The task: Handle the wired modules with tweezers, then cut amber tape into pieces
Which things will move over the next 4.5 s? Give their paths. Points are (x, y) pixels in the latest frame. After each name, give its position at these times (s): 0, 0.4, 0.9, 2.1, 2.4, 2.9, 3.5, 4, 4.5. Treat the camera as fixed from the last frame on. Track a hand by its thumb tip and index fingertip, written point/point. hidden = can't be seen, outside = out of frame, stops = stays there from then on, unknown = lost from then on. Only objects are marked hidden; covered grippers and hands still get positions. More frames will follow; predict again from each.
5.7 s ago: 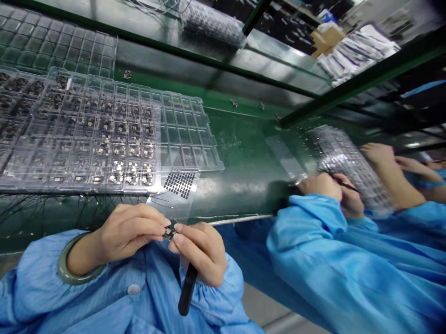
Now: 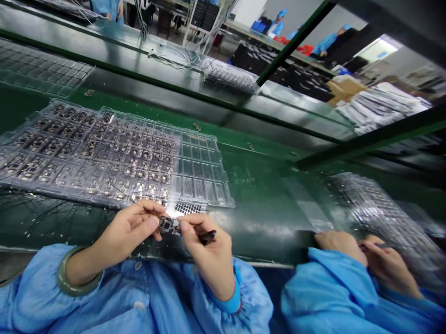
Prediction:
black tweezers: (206, 238) (195, 246) (193, 250) (215, 219) (214, 216) (215, 216) (223, 227) (211, 249) (206, 244)
small wired circuit module: (170, 225) (161, 230) (160, 231) (181, 272) (180, 267) (179, 265) (182, 255) (176, 237) (172, 231)
left hand: (159, 218)/(164, 214) (151, 218)/(151, 220) (152, 219)/(151, 225) (174, 268)/(177, 274) (174, 262)/(173, 268) (172, 262)/(171, 268) (172, 243)/(172, 249) (169, 227)/(171, 232) (168, 222)/(169, 225)
right hand: (182, 222)/(175, 226) (173, 228)/(166, 229) (172, 231)/(165, 232) (198, 211)/(201, 213) (196, 210)/(199, 212) (199, 208)/(201, 211) (217, 217)/(216, 220) (197, 235)/(202, 234) (191, 228)/(195, 229)

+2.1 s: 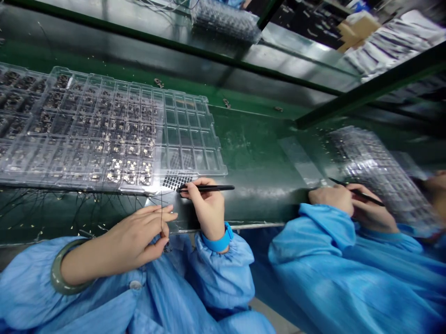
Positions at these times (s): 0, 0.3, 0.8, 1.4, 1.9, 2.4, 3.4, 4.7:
black tweezers: (206, 188) (205, 185) (206, 185) (213, 195) (198, 220) (194, 215) (189, 230) (186, 229)
small wired circuit module: (166, 246) (166, 241) (164, 239) (165, 229) (155, 213) (152, 207) (151, 209) (151, 226)
left hand: (164, 240)/(167, 245) (164, 234)/(163, 240) (162, 235)/(161, 240) (159, 218)/(160, 223) (151, 202)/(155, 207) (150, 197)/(153, 200) (151, 200)/(153, 203) (153, 214)/(146, 217)
right hand: (188, 182)/(191, 184) (186, 181)/(189, 183) (188, 179)/(191, 182) (206, 185)/(207, 188) (183, 207)/(189, 206) (176, 201)/(181, 201) (171, 212)/(174, 214) (163, 215)/(160, 225)

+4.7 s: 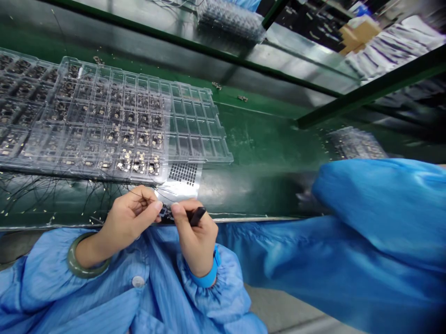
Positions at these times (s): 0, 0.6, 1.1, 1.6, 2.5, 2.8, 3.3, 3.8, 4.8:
black tweezers: (197, 217) (197, 218) (180, 263) (170, 267) (155, 276) (153, 272) (159, 275) (181, 232) (185, 171)
small wired circuit module: (166, 212) (162, 213) (158, 225) (155, 230) (150, 218) (149, 215) (151, 216) (150, 218) (142, 158)
left hand: (165, 203)/(157, 206) (152, 208)/(155, 199) (149, 226)/(151, 226) (147, 234)/(152, 227) (143, 221)/(145, 212) (142, 216)/(143, 209) (138, 213)/(150, 204) (144, 220)/(151, 213) (87, 209)/(66, 165)
right hand: (174, 203)/(171, 214) (172, 204)/(170, 215) (166, 228)/(162, 226) unknown

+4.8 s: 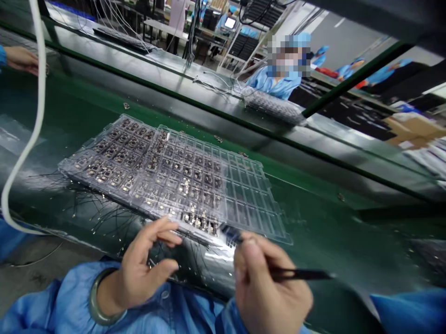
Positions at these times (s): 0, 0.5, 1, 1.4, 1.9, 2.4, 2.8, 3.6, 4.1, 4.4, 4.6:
black tweezers: (289, 274) (149, 201) (161, 214) (177, 223) (182, 224) (178, 235) (252, 141) (249, 133) (246, 242) (240, 284) (239, 292)
small wired circuit module: (231, 235) (144, 186) hidden hidden hidden hidden hidden hidden hidden hidden hidden
small wired circuit module: (242, 155) (242, 155) (242, 155) (242, 155) (242, 155) (242, 155) (242, 155) (232, 139) (198, 230) (200, 262) (195, 272)
left hand: (169, 264)/(165, 218) (140, 213)/(129, 189) (131, 212)/(130, 192) (149, 207)/(151, 190) (145, 209)/(149, 194) (142, 209)/(148, 199) (142, 206)/(148, 199) (139, 205)/(145, 197) (198, 241)/(200, 230) (218, 268)/(210, 271) (218, 272)/(206, 278)
right hand: (238, 239)/(235, 234) (146, 190)/(147, 185) (157, 201)/(157, 192) (178, 213)/(177, 203) (191, 213)/(179, 204) (182, 223)/(176, 215) (242, 147)/(244, 149) (236, 138)/(235, 145) (223, 247)/(216, 250) (220, 287)/(213, 295) (219, 292)/(213, 302)

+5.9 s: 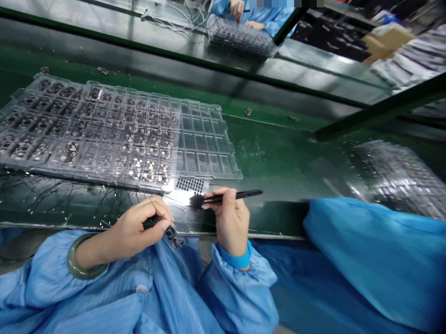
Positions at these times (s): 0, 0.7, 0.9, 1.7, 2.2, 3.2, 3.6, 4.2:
black tweezers: (230, 196) (225, 207) (222, 201) (223, 198) (224, 196) (205, 218) (200, 216) (238, 250)
small wired circuit module: (174, 238) (181, 247) (181, 246) (180, 246) (180, 245) (167, 201) (165, 200) (168, 208)
clear sheet of black dot stickers: (188, 189) (197, 192) stops
left hand: (166, 220)/(168, 227) (177, 234)/(180, 240) (178, 235)/(181, 240) (176, 235)/(179, 238) (176, 232)/(178, 237) (163, 192)/(162, 196) (162, 193)/(161, 195) (160, 200)/(156, 206)
right hand: (226, 186)/(213, 191) (206, 202)/(205, 205) (204, 192)/(206, 197) (206, 189)/(206, 195) (208, 189)/(209, 193) (191, 200)/(192, 205) (185, 200)/(188, 203) (226, 228)/(208, 226)

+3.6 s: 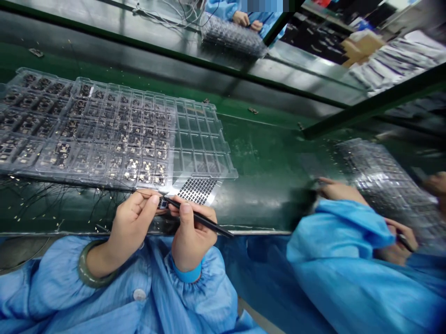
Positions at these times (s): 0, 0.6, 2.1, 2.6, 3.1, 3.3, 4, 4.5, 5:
black tweezers: (199, 217) (238, 251) hidden hidden hidden hidden (210, 105) (109, 94) (115, 98)
small wired circuit module: (163, 203) (167, 209) hidden hidden hidden hidden (172, 89) hidden hidden
left hand: (159, 195)/(158, 196) (158, 203)/(154, 208) (118, 220)/(130, 213) (102, 228)/(122, 217) (90, 230)/(106, 222) (90, 237)/(104, 232) (81, 199)/(82, 184) (85, 182)/(90, 166) (86, 182)/(90, 164)
right hand: (183, 201)/(186, 205) (226, 229)/(207, 227) unknown

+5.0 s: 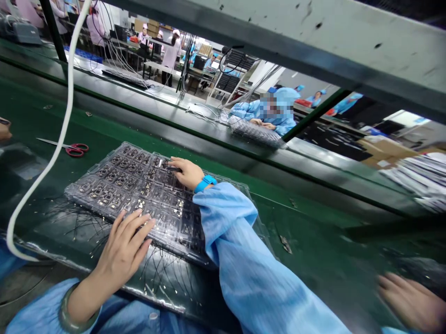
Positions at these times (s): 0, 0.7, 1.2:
black tweezers: (174, 169) (292, 253) (294, 251)
left hand: (144, 237)/(155, 222) (145, 239)/(143, 230) unknown
right hand: (176, 171)/(168, 165) (286, 253)/(290, 249) (286, 251)/(293, 248)

